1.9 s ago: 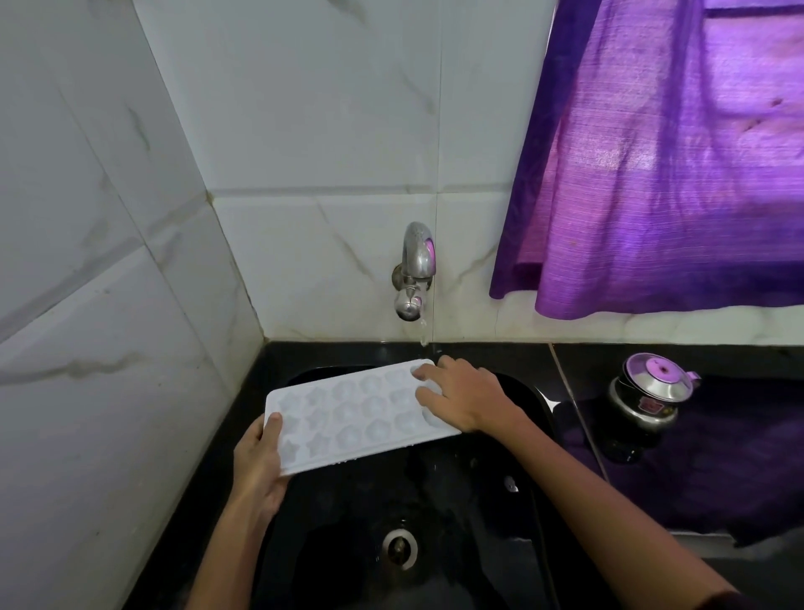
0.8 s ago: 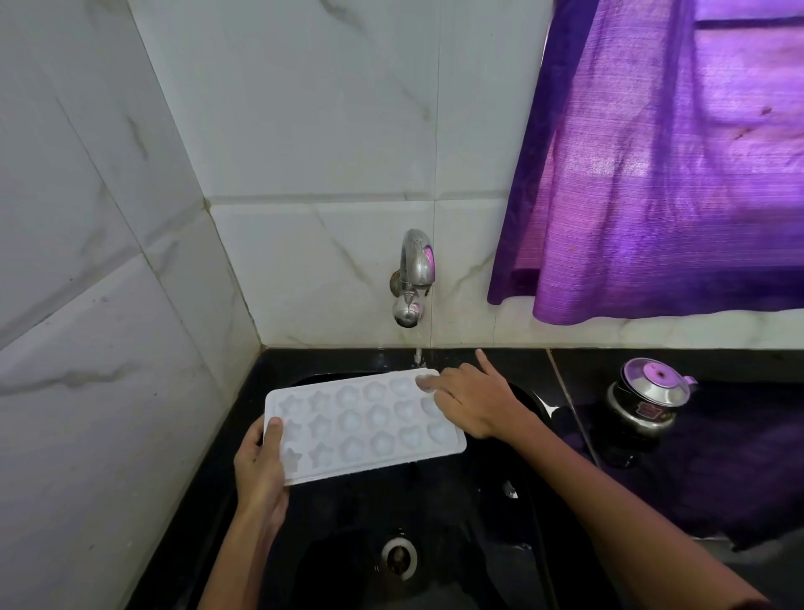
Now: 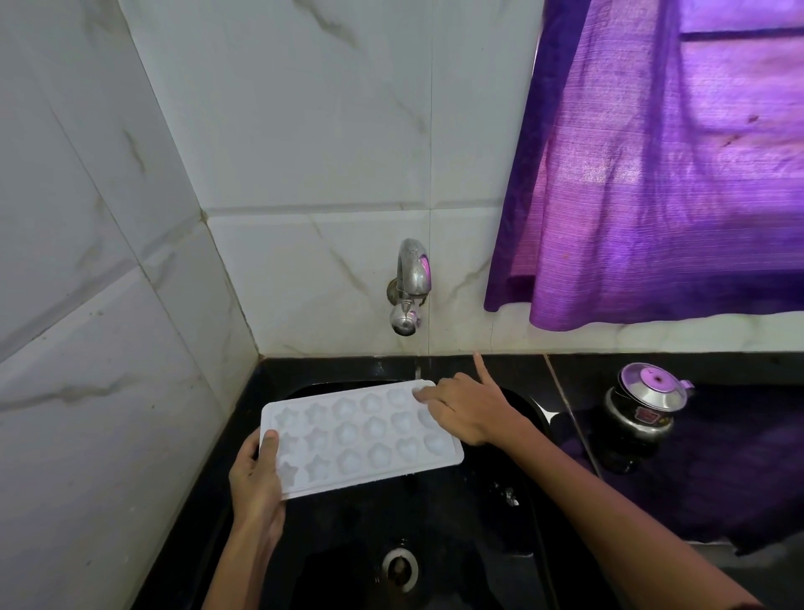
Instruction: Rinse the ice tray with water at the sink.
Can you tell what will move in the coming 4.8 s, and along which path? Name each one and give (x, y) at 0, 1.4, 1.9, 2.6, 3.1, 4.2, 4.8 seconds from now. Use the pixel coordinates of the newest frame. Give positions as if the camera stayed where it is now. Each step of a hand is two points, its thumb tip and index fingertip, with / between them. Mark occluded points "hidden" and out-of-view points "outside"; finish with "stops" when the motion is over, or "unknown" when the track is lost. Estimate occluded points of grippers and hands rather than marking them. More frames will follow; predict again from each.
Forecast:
white plastic ice tray: (359, 438) (353, 430) (354, 430) (361, 428) (369, 436) (368, 409) (379, 412)
left hand: (274, 431)/(274, 422) (267, 429)/(267, 421) (269, 425)/(268, 417) (275, 424)/(272, 417) (284, 429)/(285, 422) (286, 404)/(284, 398) (297, 405)/(298, 398)
right hand: (434, 388)/(415, 392) (406, 454)/(411, 399) (407, 456)/(415, 400) (416, 471)/(423, 396) (424, 464)/(429, 402) (442, 425)/(433, 403) (453, 425)/(444, 402)

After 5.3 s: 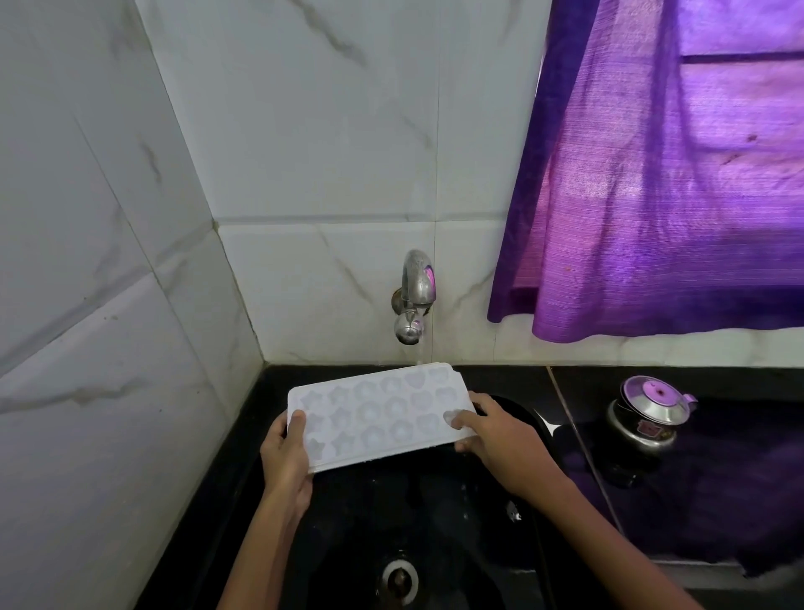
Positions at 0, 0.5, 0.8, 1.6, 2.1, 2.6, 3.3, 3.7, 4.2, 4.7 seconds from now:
white plastic ice tray: (382, 416) (382, 420) (383, 430) (388, 427) (390, 427) (389, 430) (405, 434) (409, 432) (409, 422) (410, 420)
left hand: (302, 410)/(301, 405) (301, 413)/(302, 406) (300, 422)/(300, 415) (305, 418)/(306, 409) (308, 416)/(308, 406) (305, 423)/(304, 415) (320, 427)/(322, 420) (328, 423)/(328, 414) (329, 414)/(328, 405) (332, 409)/(332, 402)
right hand: (457, 431)/(446, 409) (463, 435)/(450, 410) (456, 451)/(451, 428) (417, 392)/(418, 386) (457, 400)/(420, 389) (456, 402)/(425, 385) (474, 420)/(439, 420) (481, 421)/(446, 421) (477, 409)/(445, 408) (479, 410)/(449, 406)

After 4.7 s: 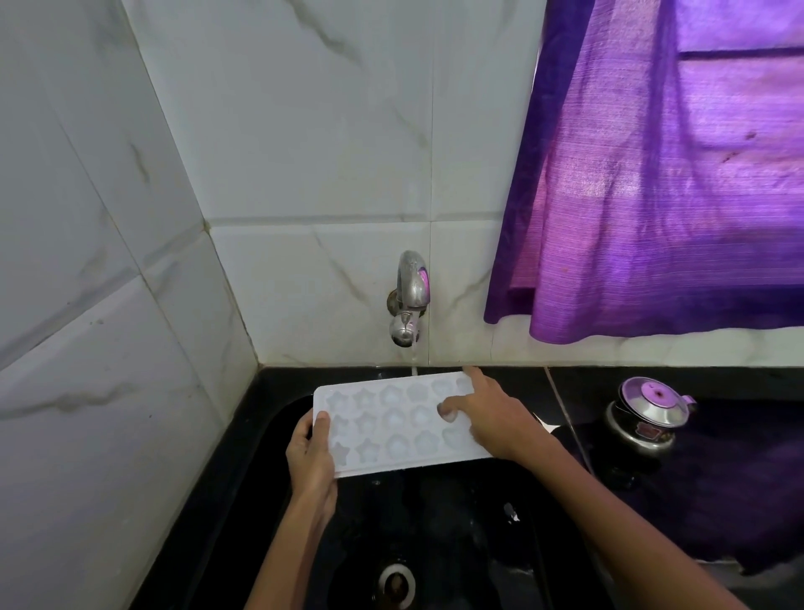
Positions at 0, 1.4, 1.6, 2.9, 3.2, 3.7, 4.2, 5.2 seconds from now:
left hand: (326, 413)/(327, 406) (309, 417)/(307, 411) (311, 416)/(310, 411) (326, 420)/(328, 415) (332, 409)/(331, 403) (336, 413)/(335, 404) stops
right hand: (476, 413)/(445, 409) (426, 466)/(429, 438) (426, 463)/(437, 439) (440, 421)/(437, 400) (423, 411)/(419, 393) (433, 401)/(419, 399) (437, 397)/(424, 397) (433, 471)/(425, 421)

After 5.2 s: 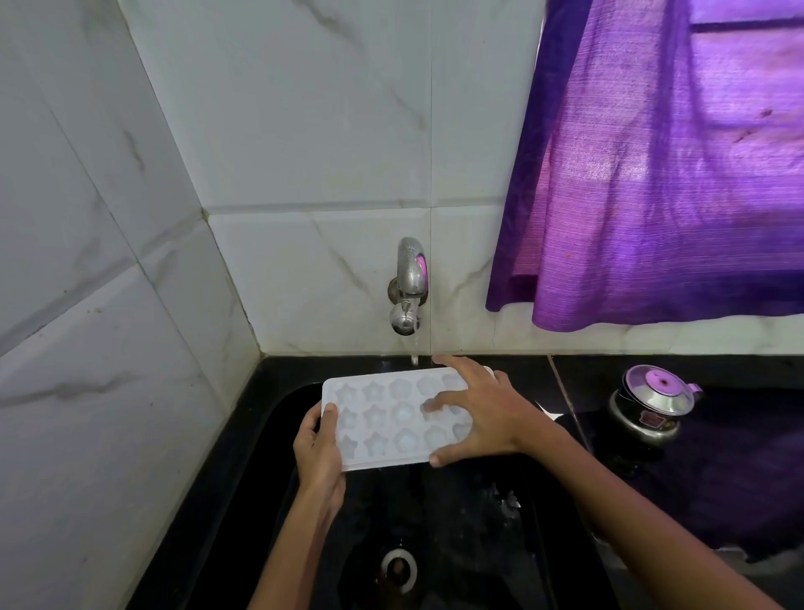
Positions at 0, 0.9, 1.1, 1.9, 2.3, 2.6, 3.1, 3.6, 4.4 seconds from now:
white plastic ice tray: (417, 416) (420, 415) (417, 411) (410, 400) (412, 399) (416, 395) (422, 397) (425, 405) (444, 412)
left hand: (334, 404)/(334, 398) (335, 401)/(336, 394) (332, 398)/(334, 392) (329, 391)/(329, 388) (330, 388)/(332, 385) (334, 387)/(337, 383) (340, 388)/(340, 385) (342, 395)/(341, 390) (358, 398)/(361, 390)
right hand: (432, 459)/(425, 410) (434, 464)/(429, 415) (434, 463)/(428, 413) (431, 445)/(433, 410) (429, 438)/(425, 416) (432, 433)/(432, 414) (438, 435)/(433, 414) (445, 445)/(439, 420) (423, 415)/(422, 382)

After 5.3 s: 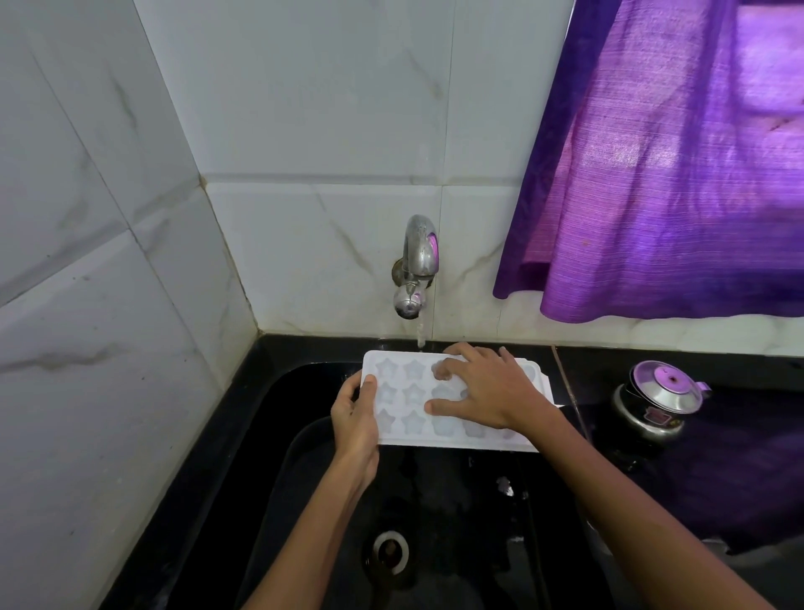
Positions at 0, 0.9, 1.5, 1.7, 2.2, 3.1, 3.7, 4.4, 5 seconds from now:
white plastic ice tray: (457, 400) (448, 400) (443, 399) (440, 396) (443, 402) (431, 392) (430, 388) (430, 382) (447, 386)
left hand: (371, 375)/(373, 369) (361, 379)/(361, 371) (355, 379)/(354, 373) (353, 378)/(352, 371) (354, 383)/(354, 376) (344, 378)/(343, 372) (343, 376)/(342, 369) (342, 376)/(341, 370) (357, 375)/(358, 370)
right hand: (425, 401)/(434, 377) (420, 423)/(427, 368) (426, 453)/(418, 394) (427, 452)/(416, 389) (428, 454)/(421, 391) (418, 443)/(421, 401) (399, 446)/(412, 417) (400, 434)/(419, 417) (420, 424)/(435, 422)

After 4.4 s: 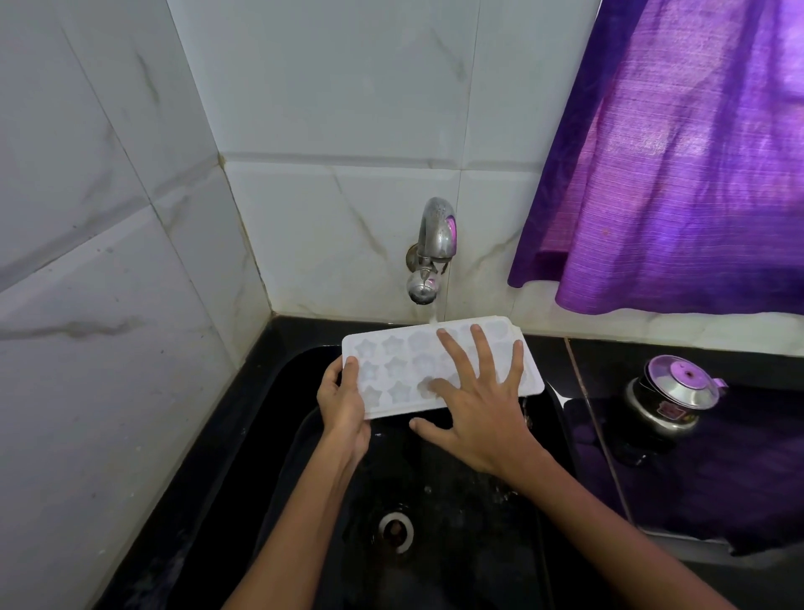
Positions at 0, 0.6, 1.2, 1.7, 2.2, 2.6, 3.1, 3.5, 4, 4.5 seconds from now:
white plastic ice tray: (441, 367) (457, 372) (482, 380) (492, 385) (492, 395) (492, 392) (478, 388) (478, 388) (480, 386) (476, 391)
left hand: (353, 358)/(353, 353) (369, 358)/(370, 353) (391, 359)/(395, 354) (402, 363)/(409, 360) (400, 371)/(409, 370) (401, 370)/(410, 367) (384, 366)/(393, 365) (386, 366)/(395, 366) (387, 366)/(396, 364) (384, 372)/(395, 372)
right hand: (410, 416)/(429, 401) (430, 407)/(445, 407) (420, 376)/(427, 353) (424, 388)/(433, 358) (419, 393)/(432, 365) (422, 393)/(435, 365) (422, 444)/(420, 382) (421, 440)/(419, 383) (423, 433)/(422, 381) (422, 442)/(431, 408)

